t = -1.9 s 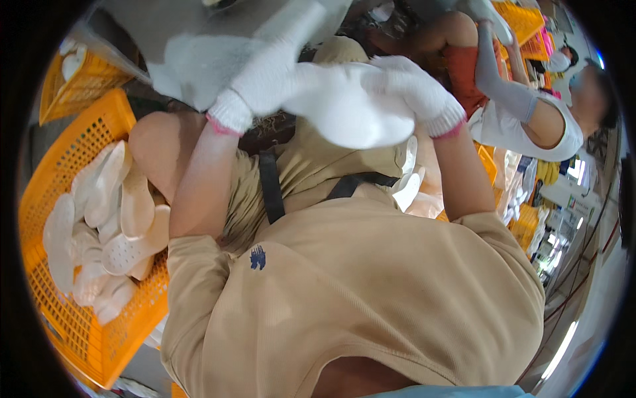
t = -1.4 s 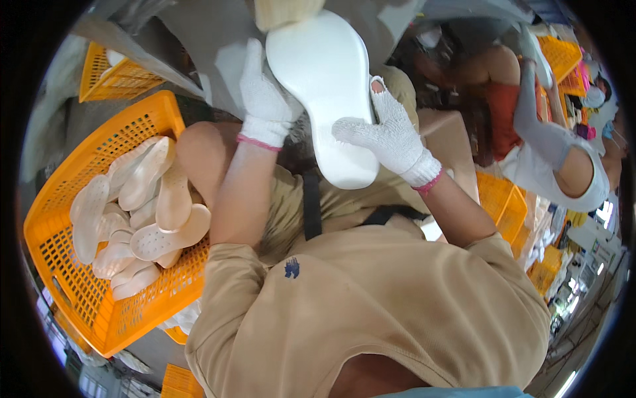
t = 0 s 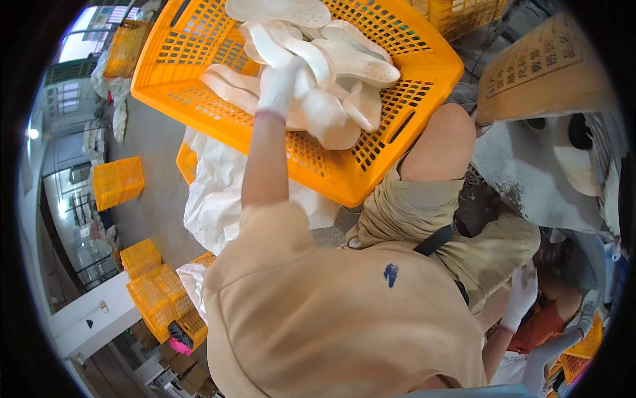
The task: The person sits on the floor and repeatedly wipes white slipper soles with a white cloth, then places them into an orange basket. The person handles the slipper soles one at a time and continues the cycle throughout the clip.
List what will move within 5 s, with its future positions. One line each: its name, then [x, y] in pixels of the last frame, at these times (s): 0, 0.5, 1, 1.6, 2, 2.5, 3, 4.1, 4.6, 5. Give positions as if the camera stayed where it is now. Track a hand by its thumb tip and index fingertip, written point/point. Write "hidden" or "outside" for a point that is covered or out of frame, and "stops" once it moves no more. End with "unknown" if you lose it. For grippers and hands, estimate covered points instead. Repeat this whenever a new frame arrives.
white slipper sole: [273, 50] [359, 115] [515, 228] [563, 178] [544, 185] [564, 233] [531, 183] [547, 165] [546, 165] [515, 219]
white slipper sole: [310, 60] [435, 167] hidden hidden hidden hidden hidden hidden hidden hidden
left hand: [300, 63]/[292, 65] [349, 179]/[327, 149] [529, 237]/[529, 225] [550, 150]/[543, 142] [537, 178]/[533, 165] [570, 195]/[566, 189] [527, 169]/[527, 161] [542, 135]/[548, 150] [542, 173]/[541, 161] [546, 143]/[553, 168]
right hand: [517, 277]/[527, 266] [430, 211]/[428, 169] [526, 279]/[524, 261] [581, 219]/[578, 215] [582, 193]/[575, 194] [568, 246]/[575, 242] [581, 194]/[576, 193] [545, 173]/[544, 178] [546, 167]/[544, 172] [522, 213]/[536, 191]

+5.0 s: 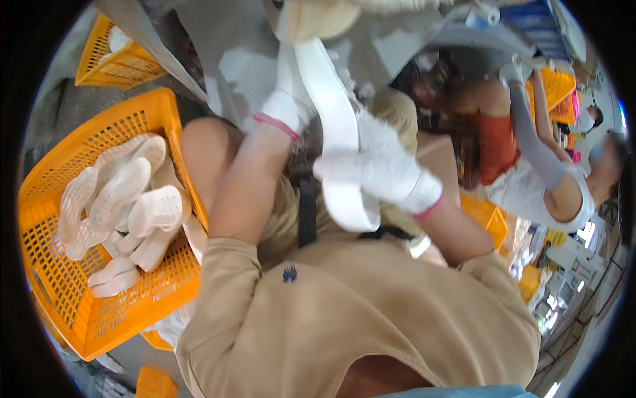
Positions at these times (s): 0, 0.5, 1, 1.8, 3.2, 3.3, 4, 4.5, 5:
white slipper sole: [336, 129] [321, 96] [307, 53] [338, 110] hidden hidden hidden hidden hidden
white slipper sole: [155, 211] [155, 211] [155, 211] [155, 211] [398, 117] [392, 121] [312, 77] [375, 41] [374, 60]
left hand: [293, 32]/[329, 37] [275, 40]/[309, 32] [272, 45]/[289, 36] [278, 52]/[305, 42] [356, 98]/[359, 100] [374, 83]/[372, 74] [311, 87]/[292, 66] [352, 24]/[350, 28] [362, 44]/[355, 43]
right hand: [314, 133]/[317, 88] [316, 140]/[335, 109] [279, 71]/[308, 54] [353, 170]/[359, 154] [439, 168]/[444, 149] [425, 173]/[439, 147] [375, 21]/[368, 30] [410, 49]/[422, 43] [387, 85]/[393, 53]

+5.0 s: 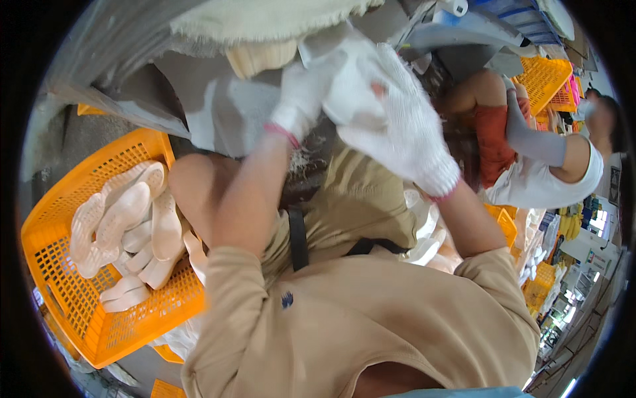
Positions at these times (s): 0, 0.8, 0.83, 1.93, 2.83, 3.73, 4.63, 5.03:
white slipper sole: [348, 75] [274, 80] [272, 78] [296, 133] [303, 124] hidden hidden hidden
white slipper sole: [123, 219] [123, 219] [123, 219] [123, 219] [123, 219] [123, 204] [328, 46] [301, 88]
left hand: [332, 61]/[328, 59] [253, 67]/[282, 66] [252, 67]/[277, 67] [253, 75]/[290, 66] [259, 73]/[295, 63] [123, 176]/[120, 176] [296, 51]/[291, 52] [281, 102]/[265, 92]
right hand: [356, 101]/[360, 66] [267, 101]/[281, 95] [263, 97]/[277, 94] [288, 187]/[299, 161] [324, 184]/[333, 166] [401, 191]/[409, 174] [376, 59]/[368, 50] [352, 28]/[352, 38]

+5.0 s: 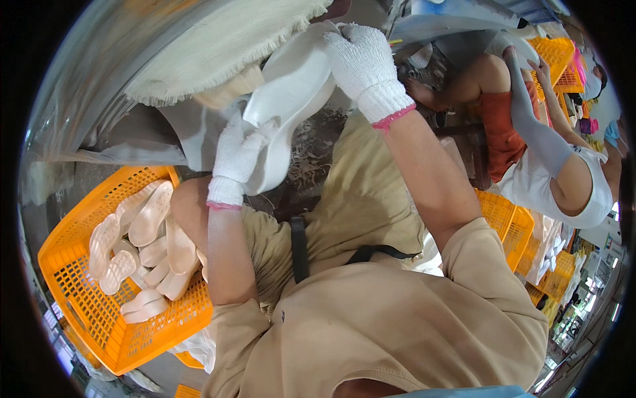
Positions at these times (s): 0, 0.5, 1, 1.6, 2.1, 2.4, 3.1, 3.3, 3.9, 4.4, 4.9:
white slipper sole: [286, 104] [331, 103] [290, 81] [301, 144] [249, 117] [243, 115] [276, 161] [252, 131] [251, 113] [274, 166] [290, 169]
left hand: [271, 119]/[257, 109] [320, 96]/[321, 102] [261, 100]/[248, 82] [270, 102]/[314, 98] [250, 96]/[270, 88] [262, 91]/[264, 84] [247, 102]/[278, 89] [233, 94]/[260, 80] [233, 99]/[250, 87] [242, 94]/[283, 92] [244, 109]/[277, 89]
right hand: [328, 35]/[333, 45] [333, 92]/[345, 78] [313, 41]/[329, 47] [322, 189]/[303, 173] [251, 133]/[271, 119] [249, 117]/[261, 107] [284, 209]/[295, 178] [259, 175]/[274, 144] [234, 130]/[262, 105] [283, 204]/[286, 158] [324, 206]/[336, 164]

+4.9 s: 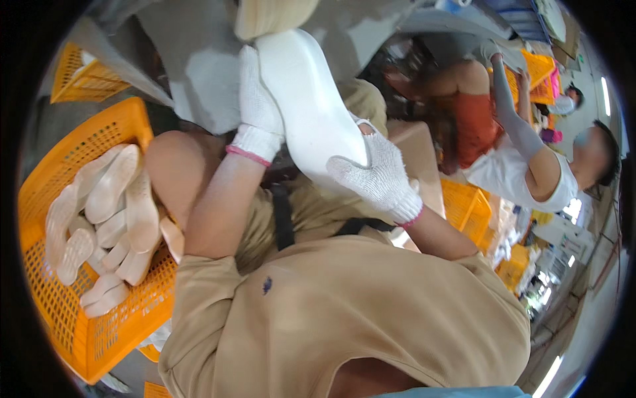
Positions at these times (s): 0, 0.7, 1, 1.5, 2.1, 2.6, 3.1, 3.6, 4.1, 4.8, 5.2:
white slipper sole: [310, 107] [300, 65] [364, 128] [315, 100] [289, 80] [316, 96] hidden hidden hidden hidden hidden
white slipper sole: [112, 183] [112, 183] [112, 183] [112, 183] [112, 183] [112, 183] [116, 175] [250, 219] [375, 81] [288, 51] [321, 74]
left hand: [251, 52]/[287, 40] [248, 21]/[273, 16] [339, 89]/[306, 37] [254, 53]/[279, 40] [225, 37]/[243, 25] [264, 46]/[283, 37] [106, 187]/[110, 188] [215, 156]/[208, 135] [346, 35]/[352, 30] [274, 63]/[243, 47] [325, 68]/[310, 61]
right hand: [331, 154]/[341, 117] [315, 79]/[305, 73] [380, 164]/[378, 136] [318, 134]/[317, 109] [294, 84]/[289, 75] [349, 151]/[344, 110] [435, 179]/[441, 167] [348, 130]/[334, 114] [413, 139]/[423, 115] outside/[347, 6] [347, 17]/[353, 19]

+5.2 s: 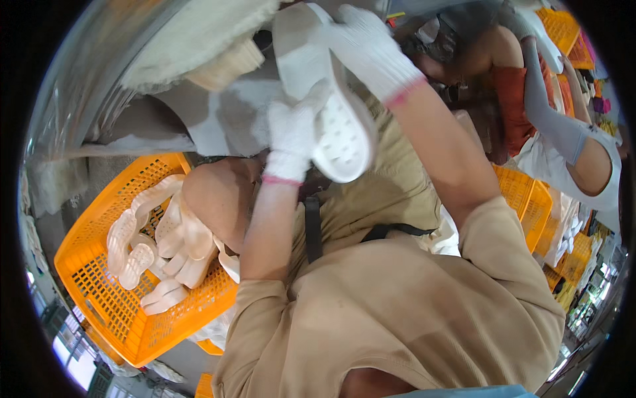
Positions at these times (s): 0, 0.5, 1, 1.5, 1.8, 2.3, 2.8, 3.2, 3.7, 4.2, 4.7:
white slipper sole: [323, 95] [297, 38] [339, 50] [274, 82] [267, 79] [297, 133] [276, 94] [271, 87] [266, 77] [292, 109] [337, 125]
left hand: [324, 88]/[312, 81] [282, 40]/[258, 40] [323, 36]/[324, 33] [250, 71]/[264, 60] [220, 53]/[242, 32] [250, 64]/[278, 48] [243, 66]/[272, 44] [241, 71]/[261, 59] [229, 78]/[246, 58] [245, 67]/[268, 59] [251, 73]/[275, 57]
right hand: [321, 32]/[337, 27] [321, 11]/[349, 7] [358, 107]/[345, 76] [268, 118]/[282, 108] [241, 100]/[257, 92] [266, 171]/[268, 140] [259, 130]/[273, 97] [259, 130]/[275, 95] [237, 114]/[262, 81] [288, 162]/[297, 141] [370, 158]/[372, 129]

